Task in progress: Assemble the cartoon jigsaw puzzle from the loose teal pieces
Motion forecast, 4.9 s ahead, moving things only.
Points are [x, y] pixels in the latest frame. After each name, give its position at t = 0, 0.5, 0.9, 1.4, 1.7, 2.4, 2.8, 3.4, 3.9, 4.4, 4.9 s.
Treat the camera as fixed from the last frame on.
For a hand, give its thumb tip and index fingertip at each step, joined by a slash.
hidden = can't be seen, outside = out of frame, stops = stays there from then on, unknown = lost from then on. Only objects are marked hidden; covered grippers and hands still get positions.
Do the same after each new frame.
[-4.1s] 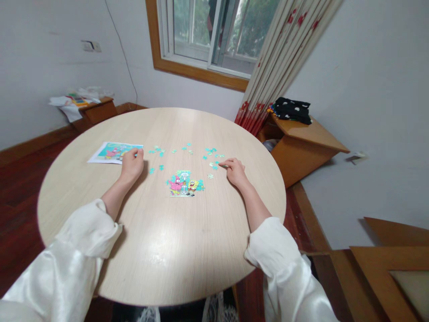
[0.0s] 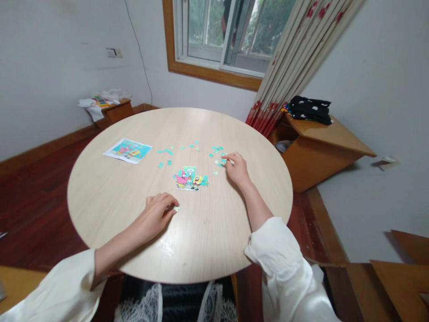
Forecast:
pale green puzzle piece: [176, 208] [178, 207] [190, 194] [203, 186] [203, 185] [201, 188] stops
left hand: [173, 210]/[176, 208] [171, 209]/[176, 208] [189, 196]/[186, 193] [203, 186]/[198, 183] [197, 178]/[192, 179] [199, 186]/[192, 186] [198, 188]/[192, 185] [195, 186]/[193, 187] [193, 184]/[193, 188] [191, 175]/[191, 178] [190, 174]/[195, 167]
right hand: [228, 162]/[220, 159] [226, 162]/[218, 160] [207, 173]/[204, 174] [202, 185]/[203, 187] [205, 181]/[206, 184] [203, 187]/[204, 188] [203, 187]/[205, 188] [202, 186]/[204, 187] [201, 187]/[204, 187] [201, 184]/[207, 184] [217, 167]/[221, 169]

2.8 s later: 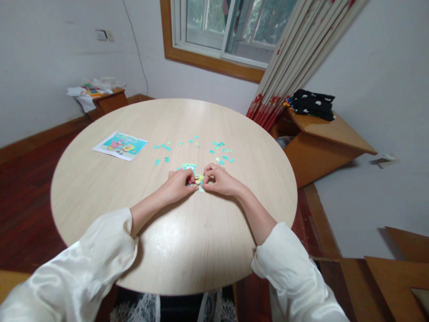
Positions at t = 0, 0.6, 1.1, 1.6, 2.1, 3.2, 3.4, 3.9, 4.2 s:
left hand: [197, 187]/[191, 184] [194, 186]/[192, 187] [192, 183]/[192, 187] [189, 174]/[190, 176] [189, 172]/[194, 165] [200, 186]/[198, 172] [199, 185]/[197, 172] [199, 182]/[198, 171] [197, 180]/[198, 170]
right hand: [203, 186]/[204, 187] [202, 185]/[203, 186] [201, 186]/[204, 186] [201, 183]/[207, 184] [217, 164]/[222, 167] [222, 161]/[225, 163] [226, 161]/[223, 160] [229, 162]/[223, 159] [233, 161]/[226, 157]

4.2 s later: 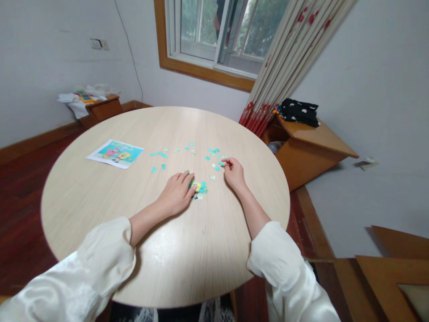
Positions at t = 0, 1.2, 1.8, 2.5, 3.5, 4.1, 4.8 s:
left hand: [194, 186]/[195, 177] [182, 173]/[183, 170] [181, 173]/[184, 172] [181, 173]/[185, 172] [181, 174]/[185, 171] [186, 178]/[187, 172] [195, 191]/[198, 180]
right hand: [228, 167]/[222, 163] [221, 159]/[216, 164] [221, 160]/[216, 164] [231, 163]/[224, 158] [229, 159]/[226, 161] [227, 155]/[225, 160] [215, 165]/[218, 163]

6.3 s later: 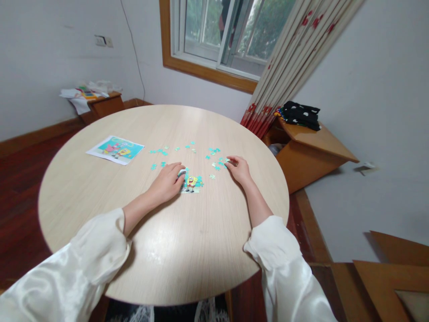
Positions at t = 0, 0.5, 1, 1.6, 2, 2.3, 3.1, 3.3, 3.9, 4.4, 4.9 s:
pale green and teal puzzle piece: [227, 160] [229, 160] [232, 159] [232, 159] [232, 159] stops
pale green puzzle piece: [193, 150] [193, 150] [193, 150] [193, 150] [193, 150] [193, 150] [193, 150] [193, 150] [193, 151] [193, 151] [202, 189]
left hand: [184, 176]/[186, 171] [185, 177]/[189, 179] [188, 185]/[189, 188] [185, 185]/[186, 186] [185, 183]/[186, 185] [184, 181]/[184, 183] [181, 177]/[181, 179] [181, 177]/[181, 179] [180, 176]/[181, 178] [180, 176]/[181, 177] [192, 186]/[192, 183]
right hand: [225, 163]/[226, 159] [227, 163]/[227, 158] [230, 160]/[229, 156] [235, 161]/[229, 155] [232, 162]/[230, 157] [235, 164]/[232, 160] [232, 158]/[228, 156] [212, 154]/[208, 153] [194, 151]/[194, 151] [194, 149]/[191, 149] [201, 188]/[201, 187]

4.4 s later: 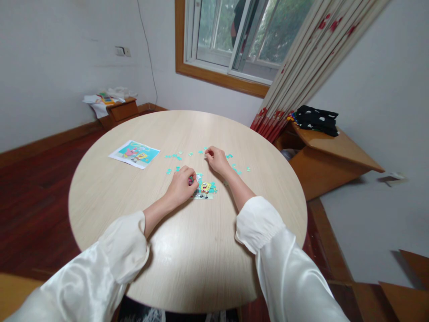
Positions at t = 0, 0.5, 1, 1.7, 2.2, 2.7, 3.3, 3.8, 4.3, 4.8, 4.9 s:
pale green puzzle piece: [206, 157] [216, 195] stops
left hand: [193, 181]/[195, 182] [205, 191]/[205, 188] [206, 193]/[206, 188] [206, 193]/[206, 188] [206, 192]/[206, 189] [193, 178]/[196, 179] [156, 158]/[163, 157] [156, 158]/[163, 156] [166, 164]/[173, 159] [178, 170]/[178, 167] [178, 170]/[178, 168]
right hand: [207, 154]/[204, 154] [215, 194]/[215, 193] [214, 196]/[214, 195] [213, 195]/[219, 193] [214, 196]/[222, 192] [225, 173]/[232, 176] [231, 170]/[236, 174] stops

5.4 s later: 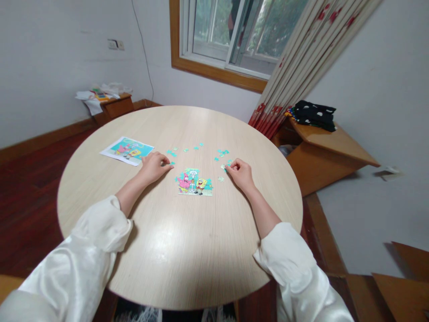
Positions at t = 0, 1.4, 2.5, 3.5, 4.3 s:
teal puzzle piece: [172, 165] [174, 167] [203, 179] [218, 188] [215, 187]
left hand: [172, 166]/[169, 166] [172, 167]/[172, 166] [203, 181]/[201, 183] [198, 179]/[199, 182] [203, 200]/[210, 194]
right hand: [226, 166]/[232, 170] [226, 166]/[232, 170] [201, 177]/[201, 179] [214, 186]/[214, 183] [213, 185]/[213, 186]

